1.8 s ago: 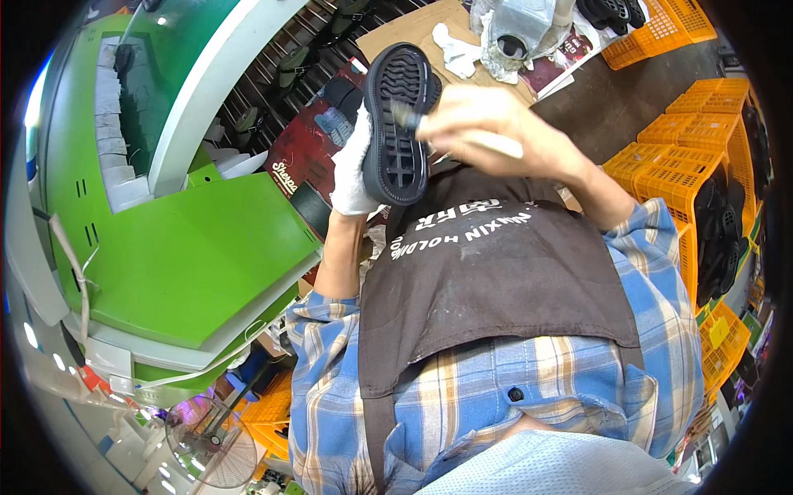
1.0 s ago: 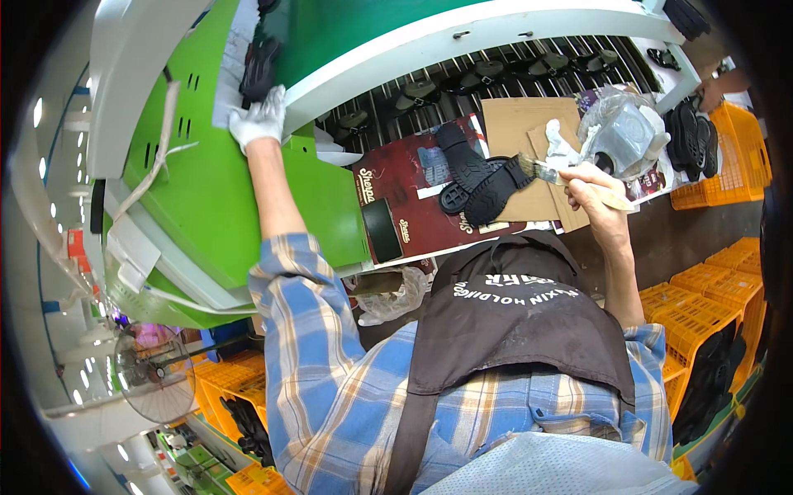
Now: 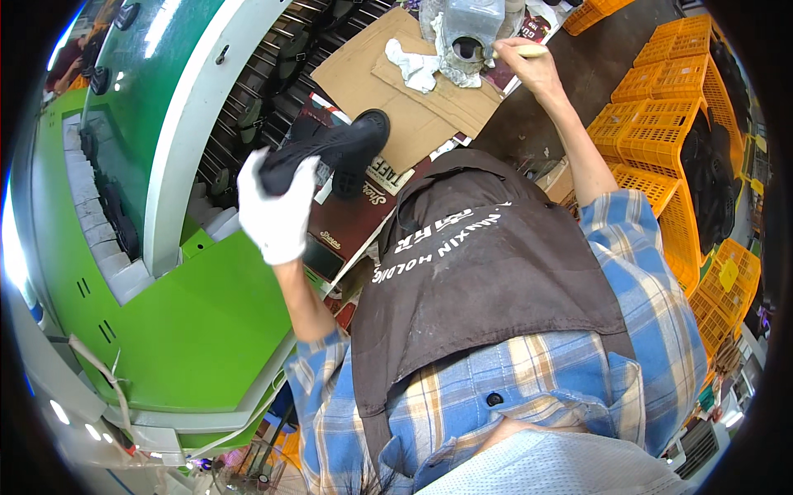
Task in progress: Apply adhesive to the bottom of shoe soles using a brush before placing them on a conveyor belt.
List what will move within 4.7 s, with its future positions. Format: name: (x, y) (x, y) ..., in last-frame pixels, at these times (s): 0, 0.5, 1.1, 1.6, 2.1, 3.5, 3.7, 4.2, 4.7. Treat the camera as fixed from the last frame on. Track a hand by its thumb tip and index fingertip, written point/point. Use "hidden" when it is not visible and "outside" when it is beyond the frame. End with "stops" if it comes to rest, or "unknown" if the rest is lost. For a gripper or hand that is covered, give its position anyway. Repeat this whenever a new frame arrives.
adhesive brush with pale handle: (515, 51) (492, 39) (530, 68) (463, 65) (424, 140) (482, 56) (422, 94) (385, 129) (433, 124)
black rubber shoe sole: (310, 151) (334, 182) (344, 120) (411, 120) (364, 121) (310, 115) (340, 118) (370, 125) (374, 150)
left hand: (312, 164)/(265, 150) (348, 206)/(337, 197) (353, 143)/(365, 113) (364, 129)/(419, 114) (304, 122)/(367, 94) (390, 87)/(316, 60) (399, 110)/(381, 93) (447, 133)/(425, 121) (328, 140)/(354, 118)
right hand: (496, 48)/(496, 49) (477, 33)/(482, 45) (521, 57)/(514, 59) (461, 58)/(445, 53) (415, 134)/(403, 134) (486, 49)/(456, 39) (406, 96)/(393, 81) (369, 137)/(354, 133) (445, 134)/(429, 132)

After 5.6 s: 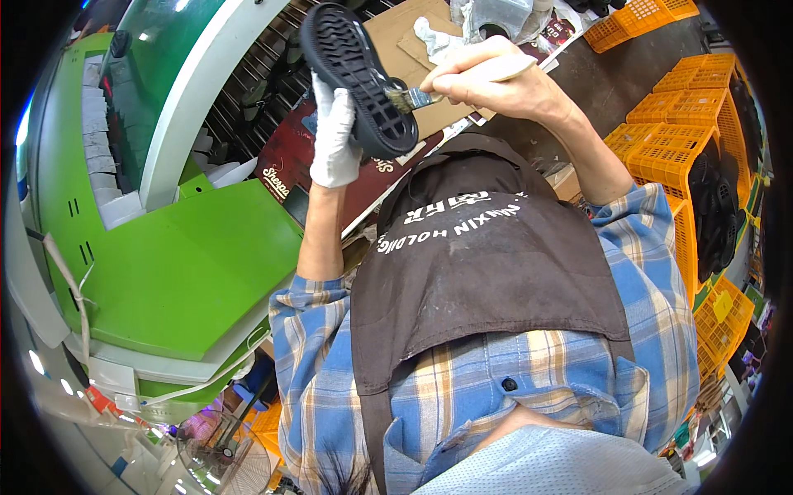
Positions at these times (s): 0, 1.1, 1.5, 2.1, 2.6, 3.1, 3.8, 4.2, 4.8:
adhesive brush with pale handle: (461, 83) (436, 122) (460, 66) (444, 82) (429, 78) (433, 76) (431, 103) stops
black rubber shoe sole: (359, 82) (351, 113) (371, 118) (382, 114) (384, 126) (122, 153) (134, 186) (134, 201) (123, 243)
left hand: (341, 91)/(337, 60) (359, 98)/(341, 78) (327, 115)/(355, 84) (338, 117)/(348, 81) (332, 134)/(342, 98) (96, 176)/(109, 182) (136, 202)/(138, 214) (131, 213)/(137, 221) (94, 247)/(101, 266)
right hand: (444, 83)/(432, 81) (425, 112)/(416, 127) (454, 86)/(436, 77) (433, 95)/(422, 89) (430, 92)/(419, 90) (432, 78)/(418, 74) (431, 102)/(425, 103) stops

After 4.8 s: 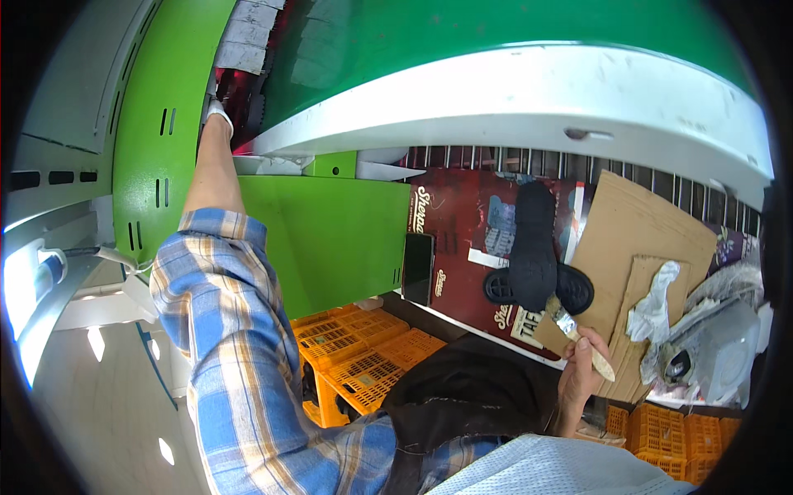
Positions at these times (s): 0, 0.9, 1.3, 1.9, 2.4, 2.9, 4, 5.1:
adhesive brush with pale handle: (580, 340) (582, 329) (580, 337) (626, 417) (683, 363) (655, 427) (507, 476) (499, 483)
black rubber shoe sole: (534, 245) (534, 245) (534, 245) (529, 248) (522, 324) (578, 364) (542, 406) (496, 405)
left hand: (219, 93)/(217, 108) (258, 109)/(248, 122) (266, 75)/(259, 85) (521, 230)/(550, 227) (492, 293)/(550, 320) (547, 347)/(595, 373) (524, 378)/(552, 416) (489, 455)/(545, 418)
right hand: (581, 341)/(580, 330) (583, 328)/(580, 320) (580, 340)/(578, 328) (627, 412)/(631, 397) (684, 356)/(687, 351) (663, 418)/(666, 407) (499, 480)/(506, 457) (492, 480)/(503, 466)

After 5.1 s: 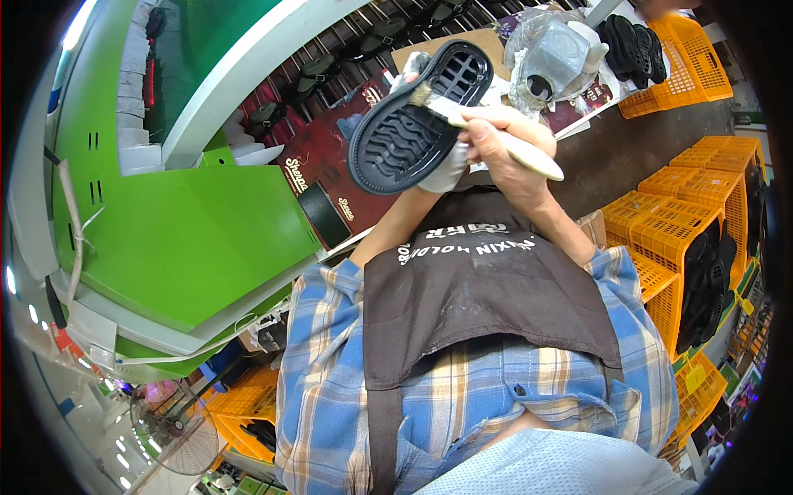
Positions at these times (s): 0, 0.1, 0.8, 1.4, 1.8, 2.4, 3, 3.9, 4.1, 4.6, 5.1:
adhesive brush with pale handle: (483, 130) (463, 141) (493, 137) (505, 90) (501, 132) (508, 126) (525, 115) (524, 116) (498, 119) (554, 114) (547, 94)
black rubber shoe sole: (419, 118) (421, 118) (431, 146) (433, 144) (383, 106) (412, 170) (394, 119) (245, 107) (144, 111) (162, 105) (162, 105)
black rubber shoe sole: (401, 152) (401, 152) (401, 152) (401, 152) (401, 152) (401, 152) (401, 152) (401, 152) (401, 152) (410, 135) (435, 91)
left hand: (441, 108)/(444, 82) (483, 128)/(461, 94) (419, 153)/(438, 132) (416, 146)/(429, 124) (379, 116)/(384, 86) (427, 152)/(400, 106) (422, 147)/(417, 114) (211, 126)/(262, 89) (144, 155)/(162, 120) (404, 163)/(375, 137) (403, 122)/(404, 106)
right hand: (473, 125)/(464, 115) (451, 135)/(442, 124) (500, 155)/(485, 148) (488, 90)/(480, 89) (488, 136)/(479, 132) (484, 121)/(473, 122) (530, 112)/(506, 107) (527, 118)/(508, 108) (502, 119)/(486, 113) (548, 109)/(539, 105) (538, 93)/(539, 89)

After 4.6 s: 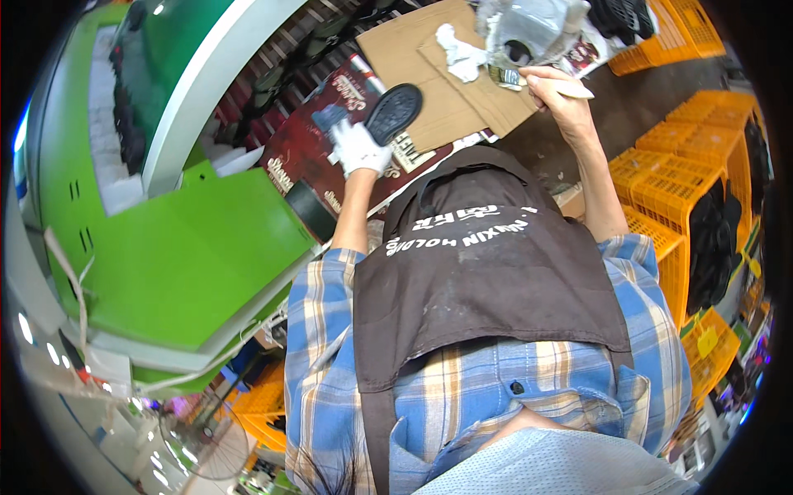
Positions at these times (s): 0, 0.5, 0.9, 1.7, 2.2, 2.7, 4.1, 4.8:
adhesive brush with pale handle: (538, 83) (531, 60) (544, 87) (509, 85) (470, 141) (486, 121) (477, 108) (481, 75)
black rubber shoe sole: (385, 121) (390, 81) (422, 70) (469, 119) (428, 120) (417, 168) (403, 126) (411, 126)
left hand: (387, 146)/(355, 123) (376, 109)/(376, 92) (361, 88)/(413, 70) (394, 108)/(451, 107) (374, 84)/(415, 79) (402, 108)/(430, 139) (397, 135)/(414, 101) (389, 129)/(398, 97)
right hand: (531, 78)/(521, 74) (520, 60)/(522, 55) (541, 85)/(539, 76) (513, 82)/(493, 68) (469, 139)/(447, 134) (492, 141)/(470, 137) (479, 121)/(466, 116) (461, 75)/(457, 77)

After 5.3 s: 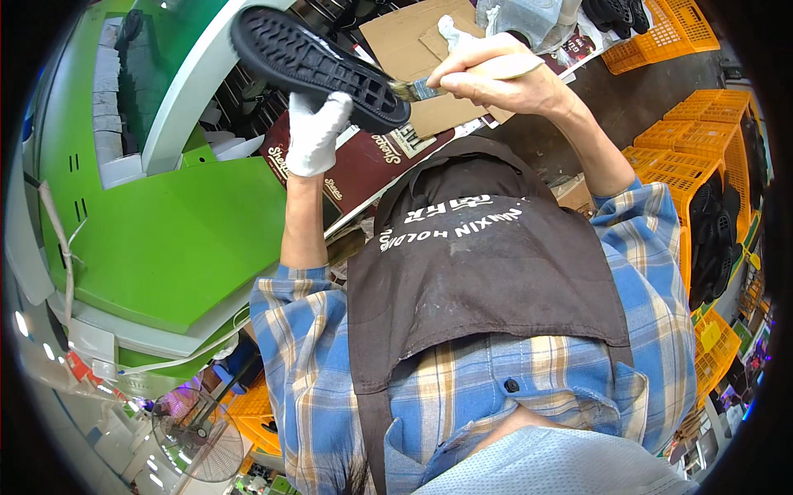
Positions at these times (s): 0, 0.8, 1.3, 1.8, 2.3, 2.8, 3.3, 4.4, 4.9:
adhesive brush with pale handle: (466, 78) (448, 92) (472, 52) (461, 58) (427, 101) (443, 65) (362, 176) (532, 152) (390, 241)
black rubber shoe sole: (322, 69) (354, 114) (355, 106) (383, 131) (358, 122) (117, 123) (117, 123) hidden hidden
left hand: (344, 88)/(333, 55) (350, 85)/(328, 64) (324, 109)/(359, 96) (341, 120)/(386, 113) (316, 132)/(345, 111) (165, 169)/(175, 154) (372, 247)/(381, 241) (355, 348)/(352, 345) (358, 355)/(351, 353)
right hand: (451, 83)/(438, 81) (417, 94)/(413, 103) (469, 62)/(446, 54) (445, 69)/(439, 67) (423, 112)/(407, 107) (434, 70)/(423, 70) (354, 184)/(355, 187) (497, 144)/(506, 133) (375, 244)/(381, 240)

